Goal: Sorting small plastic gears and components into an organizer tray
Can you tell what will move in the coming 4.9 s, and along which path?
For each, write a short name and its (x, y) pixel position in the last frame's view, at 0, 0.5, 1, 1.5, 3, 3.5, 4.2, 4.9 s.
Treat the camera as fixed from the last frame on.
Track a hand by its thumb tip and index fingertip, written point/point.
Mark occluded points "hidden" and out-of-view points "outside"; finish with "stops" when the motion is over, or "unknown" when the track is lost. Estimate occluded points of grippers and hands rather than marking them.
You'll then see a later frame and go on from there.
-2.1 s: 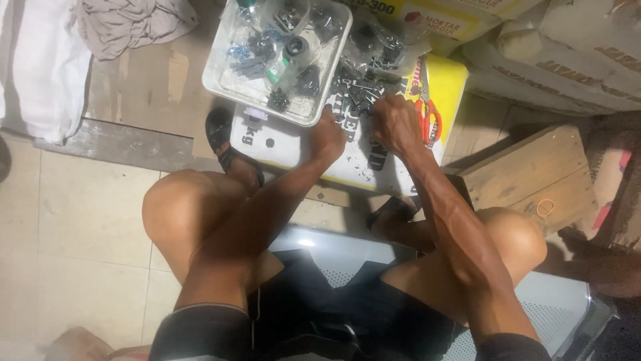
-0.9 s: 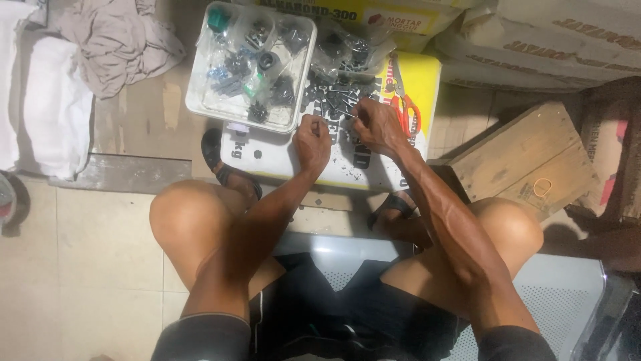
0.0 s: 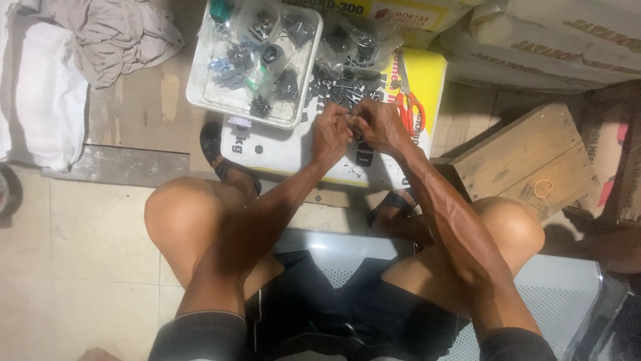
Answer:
small metal screw: hidden hidden hidden hidden hidden (373, 102) (362, 102) (352, 85)
left hand: (343, 117)/(349, 113) (327, 125)/(327, 123) (317, 134)/(319, 134) (344, 121)/(346, 121) (333, 131)/(335, 127) (361, 102)/(361, 97) (355, 99)/(354, 93) (346, 82)/(356, 78)
right hand: (354, 119)/(354, 120) (344, 111)/(347, 108) (373, 132)/(368, 134) (370, 121)/(369, 120) (367, 109)/(365, 113) (386, 108)/(380, 112) (373, 100)/(368, 104) (350, 97)/(350, 74)

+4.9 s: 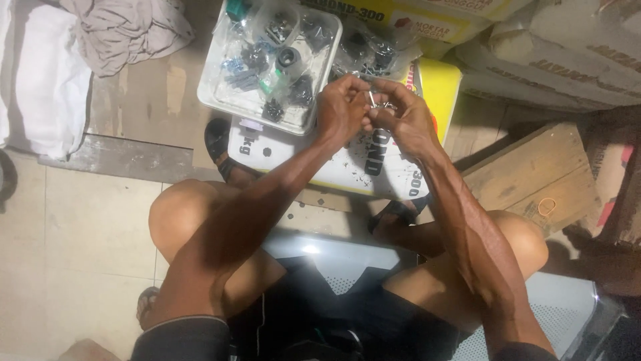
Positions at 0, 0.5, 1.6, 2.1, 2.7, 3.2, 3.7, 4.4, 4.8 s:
small metal screw: hidden hidden hidden hidden (366, 116) (364, 112) (368, 107) (367, 106) (370, 83)
left hand: (365, 95)/(375, 91) (356, 115)/(361, 118) (354, 103)/(357, 107) (355, 116)/(354, 122) (347, 111)/(348, 119) (352, 108)/(357, 110) (360, 105)/(362, 103) (359, 109)/(362, 111) (366, 85)/(371, 89)
right hand: (370, 112)/(371, 88) (361, 122)/(364, 119) (382, 115)/(385, 105) (390, 113)/(389, 112) (376, 122)/(372, 123) (372, 119)/(368, 120) (377, 115)/(369, 115) (375, 111)/(369, 111) (371, 99)/(372, 79)

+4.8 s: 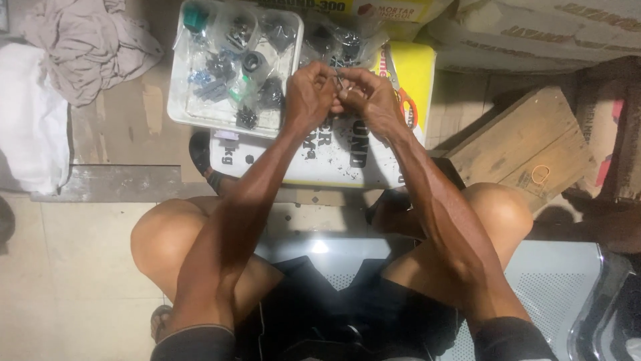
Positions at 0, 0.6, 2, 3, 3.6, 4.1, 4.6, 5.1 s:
left hand: (332, 80)/(338, 83) (330, 118)/(331, 118) (339, 141)/(336, 145) (351, 84)/(351, 79) (354, 88)/(361, 86) (336, 106)/(335, 96) (327, 109)/(325, 103) (329, 106)/(324, 104)
right hand: (340, 94)/(338, 74) (341, 106)/(341, 98) (349, 115)/(346, 110) (376, 87)/(368, 96) (365, 91)/(354, 71) (345, 116)/(344, 110) (358, 121)/(356, 121) (349, 110)/(354, 107)

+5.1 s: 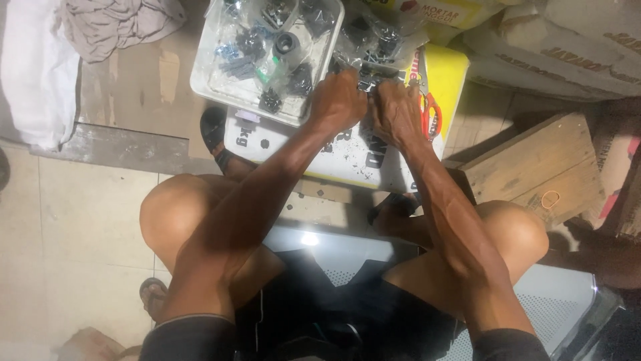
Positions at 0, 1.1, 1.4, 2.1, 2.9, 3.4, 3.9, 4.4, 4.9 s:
small metal screw: hidden (405, 80) (394, 84) (397, 91) hidden hidden hidden hidden hidden
left hand: (362, 99)/(356, 97) (381, 77)/(383, 81) (389, 81)/(387, 81) (387, 98)/(394, 99) (367, 84)/(369, 87) (364, 85)/(363, 96) (364, 85)/(364, 92) (363, 86)/(365, 89) (383, 86)/(383, 79)
right hand: (374, 106)/(380, 104) (409, 82)/(402, 74) (405, 82)/(398, 78) (392, 97)/(379, 84) (372, 98)/(361, 96) (398, 103)/(390, 111) (393, 111)/(393, 97) (383, 106)/(384, 102) (394, 79)/(388, 86)

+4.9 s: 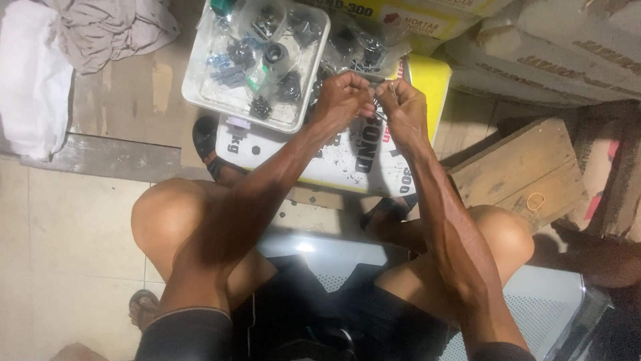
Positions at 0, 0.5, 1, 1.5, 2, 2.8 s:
left hand: (368, 92)/(369, 86) (369, 85)/(367, 82) (369, 86)/(368, 84) (372, 97)/(379, 100) (372, 79)/(370, 79) (342, 92)/(347, 99)
right hand: (379, 86)/(373, 92) (382, 85)/(373, 87) (384, 84)/(373, 80) (386, 84)/(374, 89) (371, 98)/(372, 69) (347, 94)/(346, 91)

